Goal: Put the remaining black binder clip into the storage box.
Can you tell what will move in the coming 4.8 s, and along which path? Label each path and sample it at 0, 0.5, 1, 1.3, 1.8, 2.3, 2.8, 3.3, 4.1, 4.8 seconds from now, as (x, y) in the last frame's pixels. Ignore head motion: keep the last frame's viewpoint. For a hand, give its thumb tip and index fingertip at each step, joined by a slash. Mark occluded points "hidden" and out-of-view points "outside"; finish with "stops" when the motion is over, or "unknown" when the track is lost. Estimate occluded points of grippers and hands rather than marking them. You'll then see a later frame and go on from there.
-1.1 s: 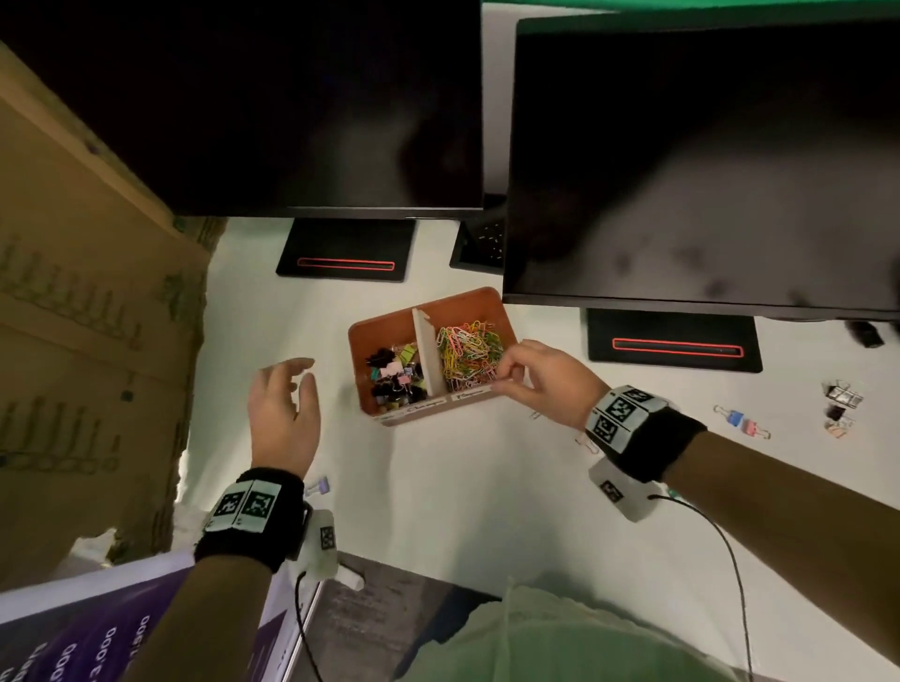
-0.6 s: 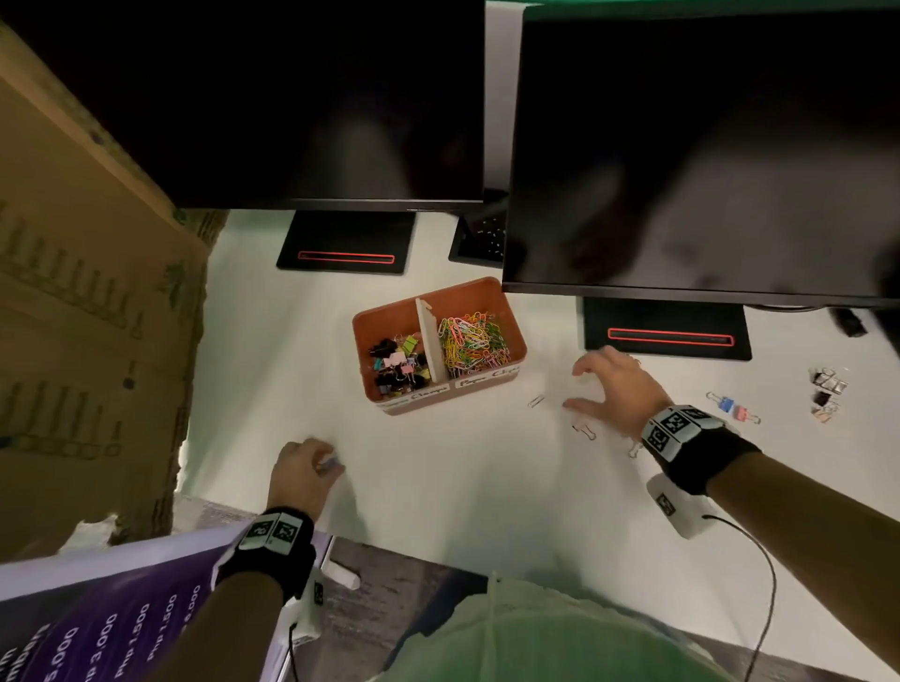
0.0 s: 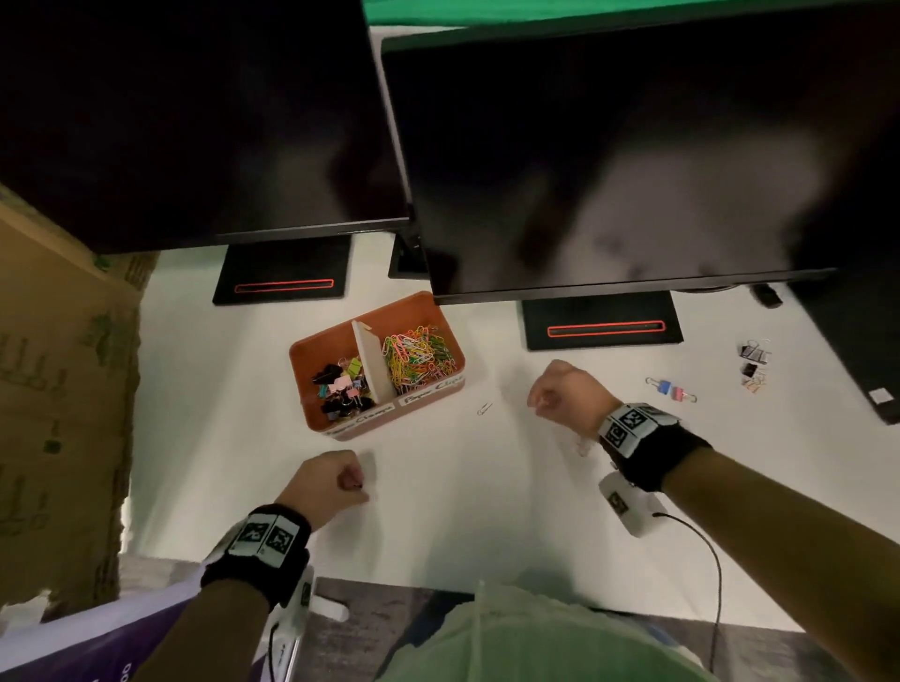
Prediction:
teal binder clip: hidden (589, 430) (591, 433) (585, 433) (556, 419) (350, 364) hidden hidden hidden hidden
teal binder clip: hidden (615, 462) (615, 462) (615, 462) (615, 462) (615, 462) (615, 462) (615, 462) (649, 401) (735, 388)
teal binder clip: hidden (655, 440) (646, 440) (647, 440) (614, 445) (422, 380) hidden hidden hidden hidden
blue binder clip: (662, 387) (662, 387) (662, 387) (662, 387) (662, 387) (662, 387) (662, 387) (662, 387) (721, 355) (773, 327)
left hand: (363, 500)/(355, 490) (580, 466)/(589, 416) (595, 448)/(598, 429) (587, 438)/(593, 434) (571, 430)/(573, 430) (370, 366)/(365, 367) (351, 329)/(370, 339) (628, 456)/(640, 425) (663, 408)/(673, 391) (740, 390)/(748, 389)
right hand: (538, 411)/(528, 405) (686, 461)/(661, 423) (657, 451)/(641, 430) (653, 447)/(643, 427) (624, 439)/(609, 433) (434, 377)/(427, 376) (388, 355)/(376, 343) (694, 407)/(656, 371) (730, 418)/(711, 416) (785, 347)/(771, 333)

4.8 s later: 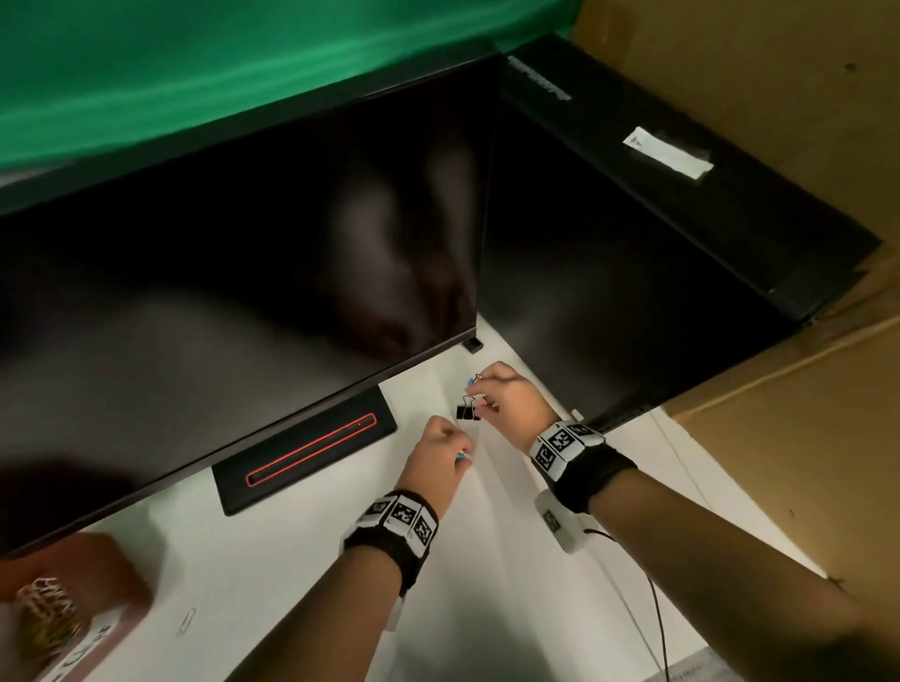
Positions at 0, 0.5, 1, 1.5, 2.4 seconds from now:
teal binder clip: (461, 456) (288, 549) outside hidden hidden
large black binder clip: (467, 411) (447, 453) (161, 618) hidden hidden
left hand: (460, 463)/(468, 456) (359, 501)/(363, 504) outside outside outside
right hand: (480, 404)/(468, 390) (446, 459)/(436, 456) (158, 625)/(150, 632) outside (171, 640)/(182, 630)

